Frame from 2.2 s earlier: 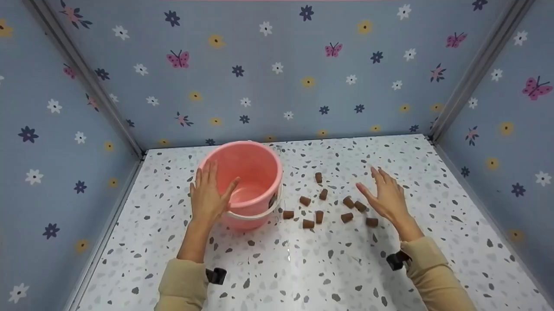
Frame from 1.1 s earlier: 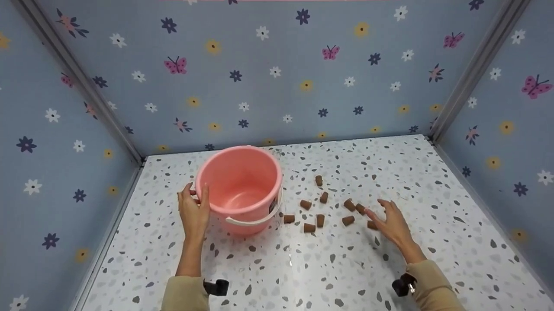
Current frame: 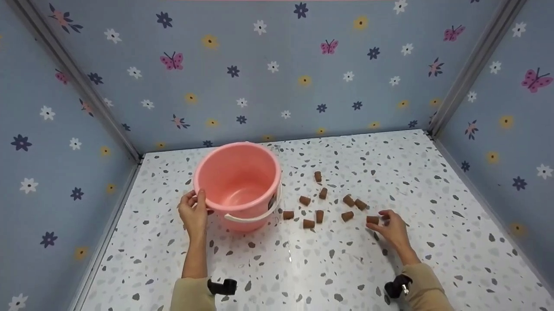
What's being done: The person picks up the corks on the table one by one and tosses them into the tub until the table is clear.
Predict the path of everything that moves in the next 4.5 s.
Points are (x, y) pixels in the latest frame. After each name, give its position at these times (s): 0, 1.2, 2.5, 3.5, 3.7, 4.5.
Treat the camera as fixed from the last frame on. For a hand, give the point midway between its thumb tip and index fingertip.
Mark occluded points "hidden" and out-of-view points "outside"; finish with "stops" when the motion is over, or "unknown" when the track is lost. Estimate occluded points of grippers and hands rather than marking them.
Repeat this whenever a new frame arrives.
brown cork: (372, 220) (372, 220) (358, 216) (335, 201) (330, 196) (295, 177)
right hand: (366, 213) (368, 217) (353, 214) (331, 199) (325, 193) (292, 175)

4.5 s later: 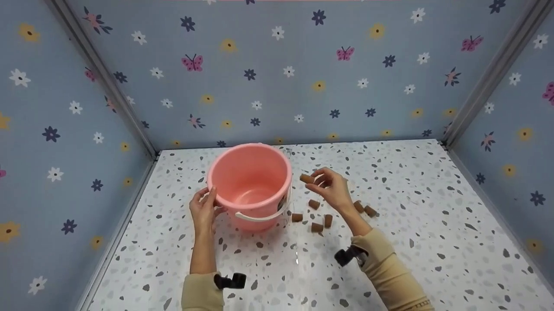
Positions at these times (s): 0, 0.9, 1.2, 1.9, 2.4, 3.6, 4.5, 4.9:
brown cork: (306, 179) (268, 167) (262, 165) hidden hidden hidden hidden hidden
right hand: (303, 177) (264, 165) (259, 163) (265, 154) (278, 155) (336, 172) (361, 191) (365, 199)

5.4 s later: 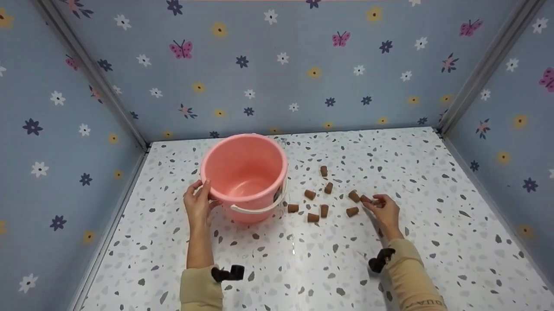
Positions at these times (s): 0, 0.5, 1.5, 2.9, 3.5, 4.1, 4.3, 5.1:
brown cork: (365, 200) (366, 200) (367, 201) (335, 178) (312, 166) (279, 158) (271, 157) (252, 171)
right hand: (362, 196) (362, 198) (362, 199) (330, 176) (308, 165) (276, 158) (268, 156) (247, 151)

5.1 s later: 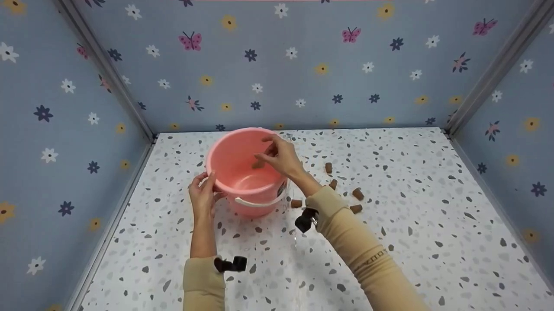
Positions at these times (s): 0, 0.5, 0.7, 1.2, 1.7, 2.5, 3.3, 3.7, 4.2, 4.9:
right hand: (253, 144) (254, 145) (256, 145) (272, 142) (296, 143) (333, 153) (349, 173) (352, 181) (352, 187) (352, 191)

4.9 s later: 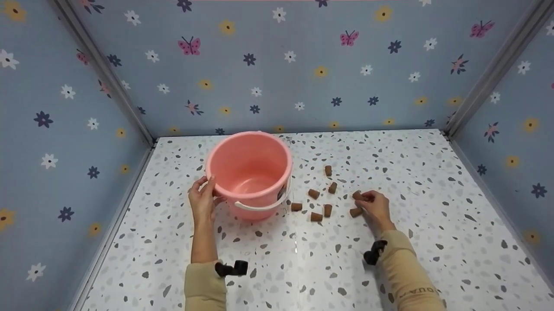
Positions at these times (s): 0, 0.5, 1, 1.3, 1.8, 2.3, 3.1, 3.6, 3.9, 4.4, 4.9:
brown cork: (358, 196) (358, 197) (354, 190) (349, 188) (334, 180) (317, 174) (281, 163) (266, 162) (259, 159) (260, 178) (256, 178)
right hand: (352, 194) (353, 194) (349, 189) (344, 185) (329, 178) (312, 172) (277, 161) (262, 160) (255, 157) (255, 156) (265, 158)

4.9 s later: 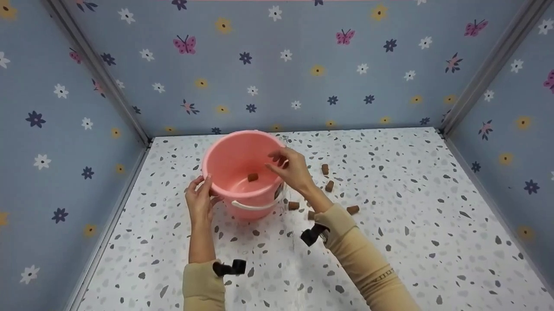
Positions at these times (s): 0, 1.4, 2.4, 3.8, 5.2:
brown cork: (353, 209) (353, 209) (353, 209) (353, 209) (344, 191)
right hand: (262, 157) (311, 169) (343, 186) (347, 207) (337, 188)

